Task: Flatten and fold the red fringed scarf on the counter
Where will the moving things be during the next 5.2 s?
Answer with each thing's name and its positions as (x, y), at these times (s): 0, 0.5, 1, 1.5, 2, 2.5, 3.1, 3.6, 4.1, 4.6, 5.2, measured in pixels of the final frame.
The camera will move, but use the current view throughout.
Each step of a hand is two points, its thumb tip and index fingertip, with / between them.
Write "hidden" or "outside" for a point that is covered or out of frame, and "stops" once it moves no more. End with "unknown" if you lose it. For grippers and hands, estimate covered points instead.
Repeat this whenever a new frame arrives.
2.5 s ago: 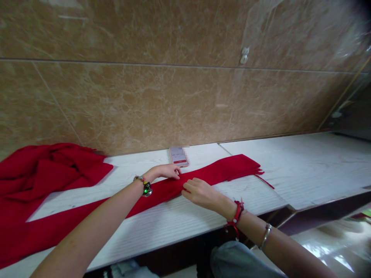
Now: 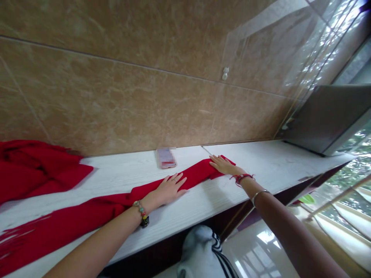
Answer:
red fringed scarf: (157, 187) (145, 199) (169, 187) (174, 186) (175, 186) (171, 188) (177, 186) (178, 185) (175, 187) (176, 185) (177, 181)
right hand: (214, 167)/(207, 164) (149, 181)/(144, 172) (142, 207)/(132, 190) (142, 201)/(134, 199) (148, 201)/(133, 201) (148, 202)/(134, 202) (145, 209)/(136, 207) (149, 208)/(138, 210) (142, 218)/(131, 206) (143, 214)/(137, 195) (154, 203)/(150, 187)

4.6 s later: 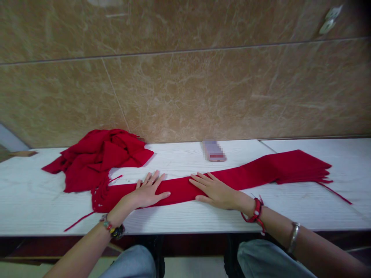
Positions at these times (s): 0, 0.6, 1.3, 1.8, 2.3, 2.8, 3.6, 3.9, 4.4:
red fringed scarf: (229, 178) (230, 174) (233, 174) (236, 173) (231, 176) (232, 177) (227, 176) stops
left hand: (169, 194)/(164, 176) (188, 196)/(190, 181) (172, 182)/(172, 182) (173, 182)/(175, 181) (176, 201)/(177, 189) (164, 192)/(171, 193) (162, 175)/(165, 176) (164, 182)/(169, 183) (154, 184)/(168, 184)
right hand: (196, 199)/(189, 180) (205, 190)/(199, 174) (212, 187)/(206, 172) (212, 187)/(207, 173) (203, 194)/(195, 179) (200, 193)/(192, 188) (184, 167)/(181, 169) (185, 168)/(181, 169) (186, 169)/(183, 171)

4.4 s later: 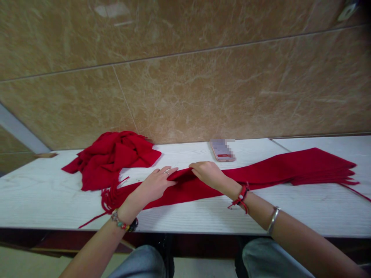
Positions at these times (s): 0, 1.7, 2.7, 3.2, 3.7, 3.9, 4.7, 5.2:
red fringed scarf: (239, 176) (238, 179) (224, 181) (232, 180) (234, 180) (236, 179) (236, 178) (227, 181)
left hand: (163, 184)/(177, 184) (121, 210)/(134, 205) (191, 192)/(192, 183) (174, 191)/(175, 185) (173, 190)/(161, 187) (186, 194)/(188, 182) (197, 198)/(195, 182) (194, 195)/(193, 181)
right hand: (194, 169)/(192, 171) (200, 202)/(192, 194) (230, 183)/(226, 170) (225, 187)/(218, 173) (224, 188)/(219, 173) unknown

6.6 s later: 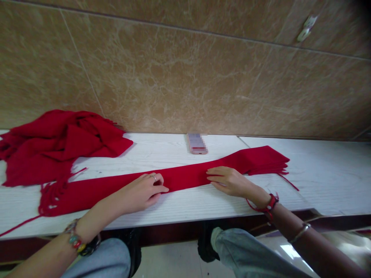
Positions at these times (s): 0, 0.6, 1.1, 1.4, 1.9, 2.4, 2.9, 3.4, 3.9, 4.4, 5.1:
red fringed scarf: (194, 175) (194, 174) (190, 174) (191, 175) (193, 176) (193, 176) (194, 177) (184, 176) (192, 172) (190, 173) (192, 171)
left hand: (160, 191)/(169, 191) (173, 189)/(176, 174) (181, 190)/(182, 174) (179, 191)/(180, 175) (153, 198)/(154, 179) (121, 203)/(126, 184) (88, 196)/(79, 183) (169, 177)/(171, 170) (196, 167)/(194, 166) (196, 166)/(195, 166) (204, 163)/(203, 161)
right hand: (211, 182)/(203, 177) (215, 176)/(211, 164) (188, 184)/(183, 169) (231, 165)/(227, 157) unknown

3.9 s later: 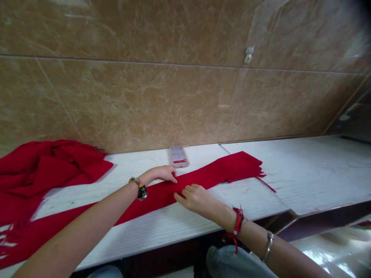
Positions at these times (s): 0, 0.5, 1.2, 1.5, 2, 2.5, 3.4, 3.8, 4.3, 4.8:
red fringed scarf: (171, 190) (168, 191) (172, 189) (177, 179) (228, 154) (232, 165) (225, 162) stops
left hand: (175, 183)/(174, 183) (175, 182)/(176, 182) (183, 178)/(185, 175) (186, 167)/(189, 165) (237, 131)/(240, 126) (239, 152)/(235, 145) (224, 155)/(221, 153) (230, 152)/(228, 147) (223, 154)/(221, 154) (221, 157)/(220, 152)
right hand: (183, 199)/(178, 198) (179, 198)/(177, 199) (186, 194)/(184, 196) (190, 183)/(190, 188) (254, 136)/(249, 140) (258, 158)/(251, 156) (261, 160)/(256, 159) (260, 156)/(251, 153) (261, 160)/(250, 155) (262, 162)/(252, 156)

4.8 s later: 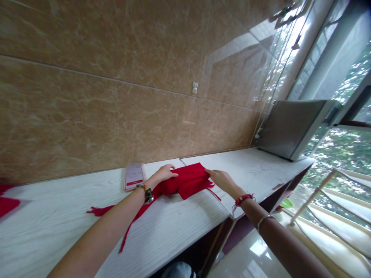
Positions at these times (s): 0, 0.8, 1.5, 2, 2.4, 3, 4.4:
red fringed scarf: (183, 180) (180, 184) (169, 191) (168, 187) (165, 193) (165, 193) (186, 170)
left hand: (178, 175)/(178, 169) (175, 178)/(173, 173) (130, 220)/(135, 203) (102, 218)/(112, 207) (104, 217)/(104, 217) (106, 213)/(110, 210) (176, 138)/(181, 141)
right hand: (211, 175)/(205, 170) (206, 173)/(195, 165) (193, 180)/(187, 179) (134, 206)/(131, 194) (119, 233)/(113, 229) (115, 234)/(117, 235) (201, 149)/(195, 148)

